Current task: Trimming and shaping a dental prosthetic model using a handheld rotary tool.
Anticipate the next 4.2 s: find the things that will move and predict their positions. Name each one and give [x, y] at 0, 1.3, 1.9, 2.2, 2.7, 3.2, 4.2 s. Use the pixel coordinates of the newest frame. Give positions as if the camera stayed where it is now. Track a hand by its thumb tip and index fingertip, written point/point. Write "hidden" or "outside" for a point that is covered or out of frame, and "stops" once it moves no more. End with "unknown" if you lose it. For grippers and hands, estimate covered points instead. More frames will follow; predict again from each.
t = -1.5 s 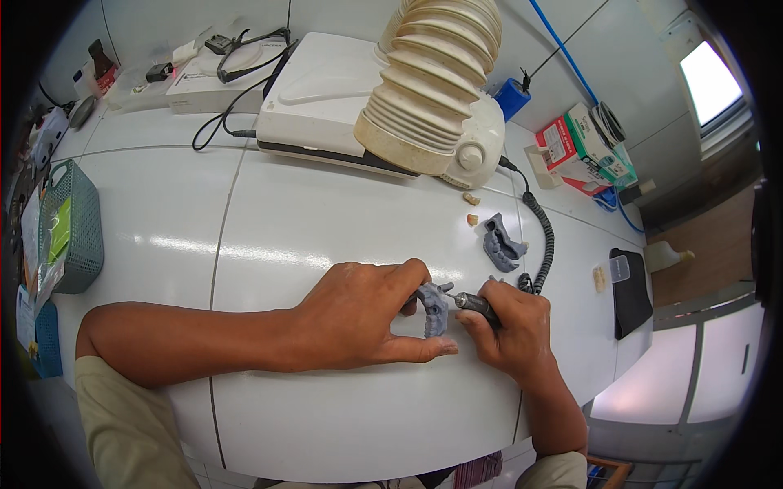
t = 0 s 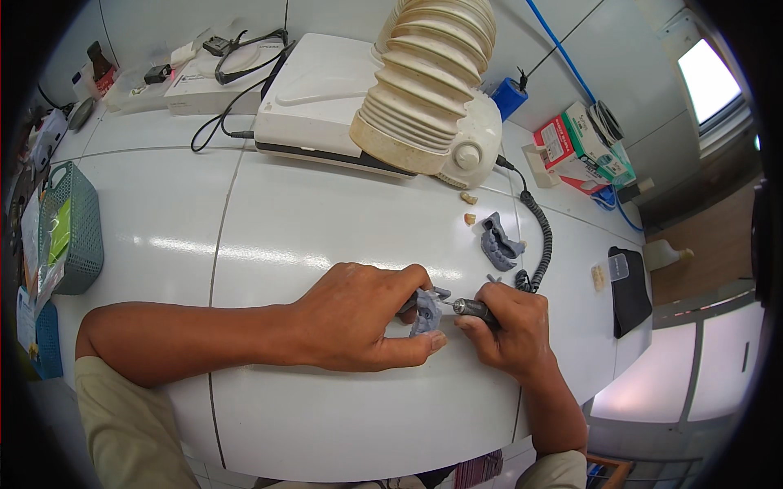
left hand: [432, 347]/[415, 295] [433, 355]/[414, 300] [439, 357]/[410, 296] [439, 359]/[408, 294] [448, 354]/[399, 301] [448, 347]/[400, 300] [437, 356]/[408, 302]

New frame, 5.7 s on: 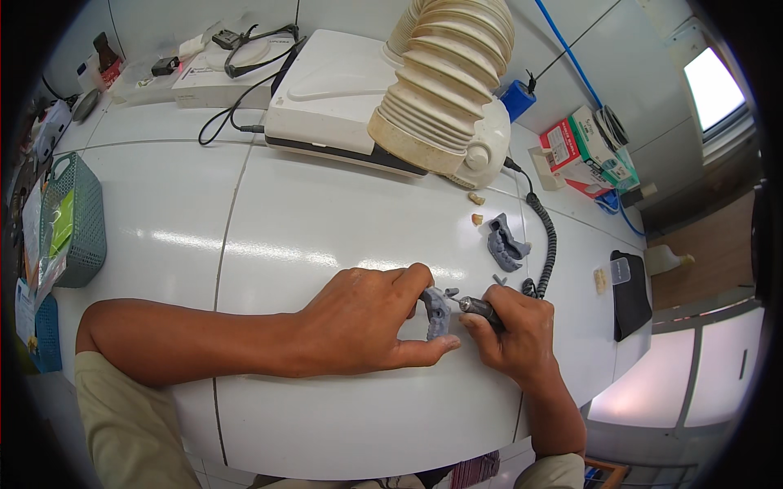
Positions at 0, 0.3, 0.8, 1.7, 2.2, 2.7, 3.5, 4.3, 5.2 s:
grey dental arch model: [437, 312] [432, 316] [436, 316] [426, 314] [416, 321] stops
rotary handpiece with coiled cord: [478, 308] [476, 311] [491, 339] [486, 312] [472, 324] [461, 329] stops
small grey L-shaped peg: [451, 292] [449, 296] [454, 311] [485, 291] [473, 295] stops
left hand: [447, 349]/[408, 300] [441, 349]/[408, 301] [438, 357]/[433, 293] [429, 356]/[440, 289] [414, 352]/[442, 288] [411, 353]/[441, 291] stops
right hand: [456, 316]/[490, 316] [454, 320]/[489, 318] [463, 328]/[472, 296] [484, 314]/[485, 287] [459, 337]/[480, 322] [449, 339]/[474, 333] stops

